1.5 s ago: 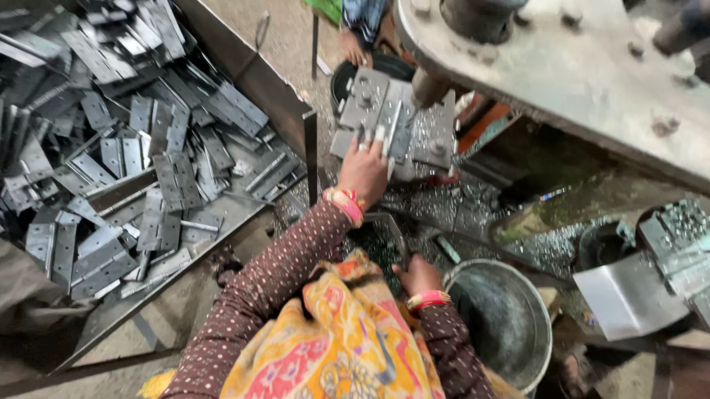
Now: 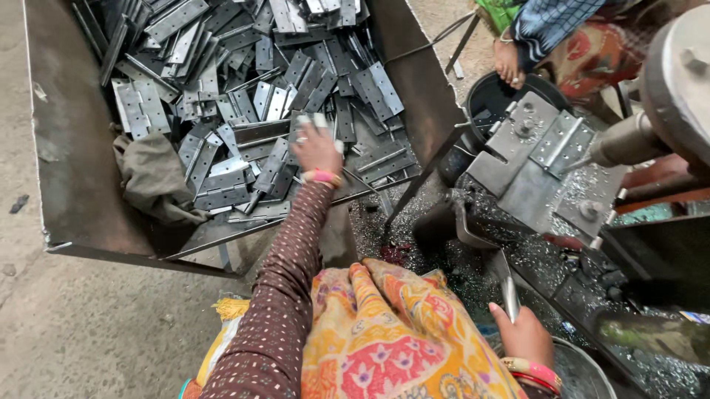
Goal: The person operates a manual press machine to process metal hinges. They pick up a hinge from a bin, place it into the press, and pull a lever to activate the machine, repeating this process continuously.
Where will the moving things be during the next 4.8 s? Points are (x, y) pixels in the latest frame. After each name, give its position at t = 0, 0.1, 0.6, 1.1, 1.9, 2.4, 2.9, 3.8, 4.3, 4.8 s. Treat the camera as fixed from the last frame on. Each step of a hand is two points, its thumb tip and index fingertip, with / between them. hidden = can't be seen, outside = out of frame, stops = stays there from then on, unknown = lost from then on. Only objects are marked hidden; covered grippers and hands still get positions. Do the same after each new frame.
bent metal press lever: (499, 268) (500, 266) (494, 271) (506, 277) (491, 278) (490, 271) (493, 270) (500, 260) (507, 261) (525, 278)
steel hinge: (277, 168) (274, 170) (330, 143) (551, 204) (555, 189) (566, 173) (572, 157) (574, 150) (565, 165) (555, 224)
left hand: (336, 142)/(314, 115) (315, 137)/(291, 112) (338, 148)/(332, 141) (529, 234)/(522, 206) (519, 215)/(520, 201) (518, 206)/(514, 198) (531, 199)/(525, 196) (531, 182)/(524, 180) (520, 205)/(519, 198) (542, 238)/(558, 228)
right hand: (493, 306)/(511, 325) (494, 304)/(511, 324) (488, 311)/(506, 326) (493, 308)/(515, 322) (478, 308)/(494, 320) (473, 305)/(485, 317) (478, 306)/(493, 321) (488, 299)/(508, 309) (518, 292)/(536, 303) (558, 298)/(591, 300)

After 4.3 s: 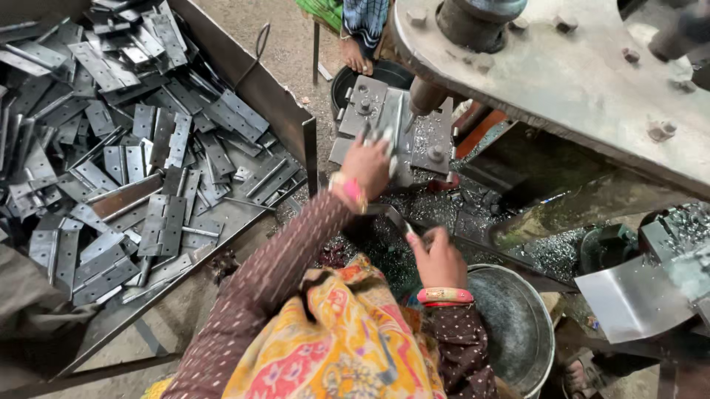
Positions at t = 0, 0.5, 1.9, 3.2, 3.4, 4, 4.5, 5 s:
bent metal press lever: (396, 218) (402, 225) (398, 238) (404, 234) (397, 234) (398, 238) (399, 246) (421, 245)
steel hinge: (396, 124) (392, 171) (400, 161) (402, 126) (402, 117) stops
left hand: (384, 168)/(383, 163) (395, 188)/(403, 175) (386, 185)/(388, 169) (400, 157)/(390, 158) (388, 167)/(389, 161) (388, 167)/(387, 162) (391, 150)/(388, 150) (367, 201)/(368, 188)
right hand: (412, 240)/(430, 243) (429, 230)/(452, 222) (396, 278)/(415, 257) (408, 265)/(423, 266) (399, 269)/(418, 278) (398, 268)/(413, 271) (401, 280)/(417, 282) (410, 273)/(430, 274)

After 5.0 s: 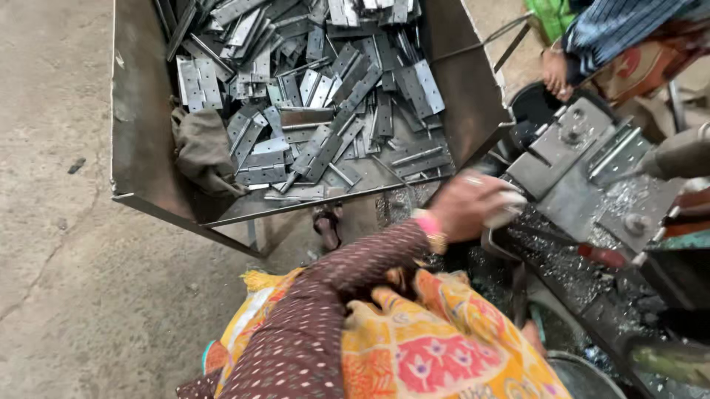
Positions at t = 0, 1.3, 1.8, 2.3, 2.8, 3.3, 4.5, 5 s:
bent metal press lever: (519, 283) (516, 267) (506, 263) (521, 265) (507, 262) (493, 274) (498, 268) (495, 266)
steel hinge: (316, 152) (324, 144) (390, 136) (574, 210) (580, 178) (583, 185) (596, 164) (598, 164)
left hand: (502, 215)/(512, 203) (331, 154)/(328, 141) (370, 140)/(368, 122) (548, 235)/(545, 200) (558, 199)/(546, 181) (544, 200)/(541, 188) (544, 191)/(538, 182) (539, 195)/(533, 186)
right hand: (495, 303)/(513, 315) (505, 308)/(523, 327) (491, 305)/(512, 316) (507, 302)/(531, 311) (492, 294)/(512, 301) (479, 306)/(495, 311) (481, 300)/(492, 315) (479, 297)/(494, 305)

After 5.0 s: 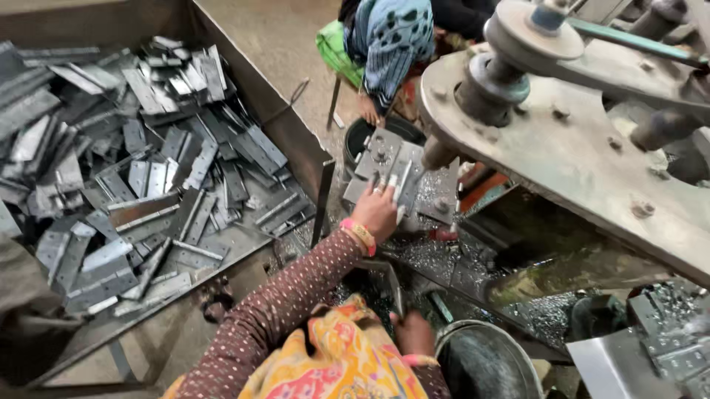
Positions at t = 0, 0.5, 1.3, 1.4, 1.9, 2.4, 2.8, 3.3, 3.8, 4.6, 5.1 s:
bent metal press lever: (394, 284) (391, 291) (393, 278) (395, 261) (416, 291) (406, 273) (402, 274) (402, 275) (398, 286) (398, 284) (408, 283)
steel hinge: (403, 183) (405, 176) (407, 172) (404, 173) (422, 222) (394, 197) (407, 204) (407, 200) (410, 191) (415, 179) (415, 169)
left hand: (392, 215)/(387, 209) (399, 209)/(395, 207) (396, 200)/(394, 198) (390, 211)/(389, 205) (414, 247)/(417, 237) (383, 221)/(376, 205) (398, 232)/(395, 219) (397, 221)/(390, 217) (396, 219)/(392, 213) (406, 214)/(399, 213) (405, 202)/(398, 203)
right hand: (391, 317)/(406, 319) (388, 325)/(405, 324) (394, 306)/(413, 312) (406, 284)/(424, 287) (435, 299)/(460, 295) (413, 292)/(432, 288) (401, 307)/(422, 310) (408, 313)/(422, 315) (398, 316)/(412, 323) (398, 316)/(413, 324) (400, 310)/(420, 317)

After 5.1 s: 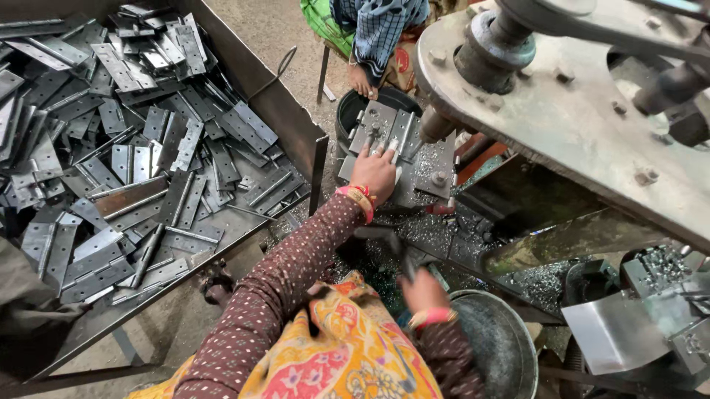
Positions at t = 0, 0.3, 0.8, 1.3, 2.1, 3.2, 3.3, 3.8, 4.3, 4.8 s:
bent metal press lever: (402, 253) (393, 255) (401, 260) (408, 252) (388, 281) (405, 255) (406, 256) (401, 250) (397, 258) (397, 266)
steel hinge: (182, 199) (182, 199) (182, 199) (182, 199) (180, 252) (394, 197) (399, 190) (401, 180) (399, 180) (404, 169)
left hand: (395, 172)/(387, 172) (391, 176)/(385, 177) (373, 220)/(378, 198) (211, 222)/(192, 204) (178, 258)/(174, 247) (401, 233)/(384, 217) (412, 225)/(395, 202) (391, 208)/(388, 195) (390, 204)/(384, 193) (394, 194)/(390, 184)
right hand: (395, 279)/(415, 285) (393, 289)/(409, 291) (398, 291)/(416, 296) (420, 291)/(441, 299) (394, 310)/(412, 311) (403, 282)/(424, 283) (405, 282)/(424, 284) (403, 278)/(423, 284) (399, 289)/(414, 293) (396, 291)/(412, 295)

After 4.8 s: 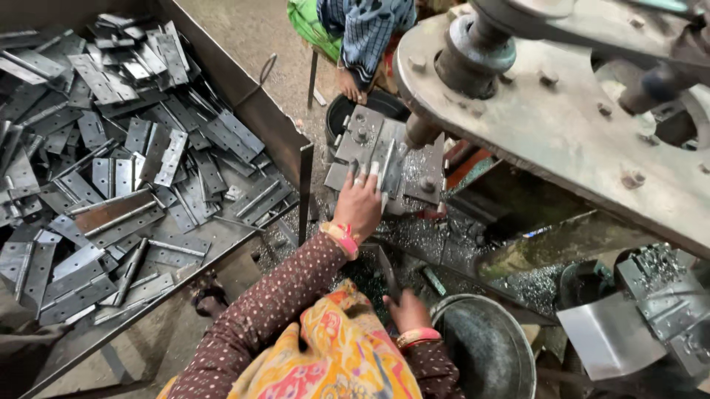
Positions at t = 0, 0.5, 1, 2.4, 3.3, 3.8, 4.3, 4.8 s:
bent metal press lever: (385, 266) (383, 259) (383, 262) (387, 245) (384, 262) (381, 263) (383, 264) (396, 255)
steel hinge: (385, 168) (391, 144) (393, 135) (382, 179) (387, 158) (389, 150) (394, 137) (399, 142)
left hand: (378, 194)/(375, 184) (380, 187)/(376, 185) (382, 165)/(377, 165) (375, 207)/(374, 189) (376, 197)/(374, 187) (377, 192)/(376, 180) (386, 175)/(380, 174) (190, 213)/(188, 207)
right hand: (384, 291)/(400, 295) (382, 295)/(400, 300) (382, 295)/(395, 296) (397, 261)/(421, 256) (381, 293)/(394, 296) (376, 298)/(393, 300) (381, 298)/(398, 299) (404, 295)/(427, 301)

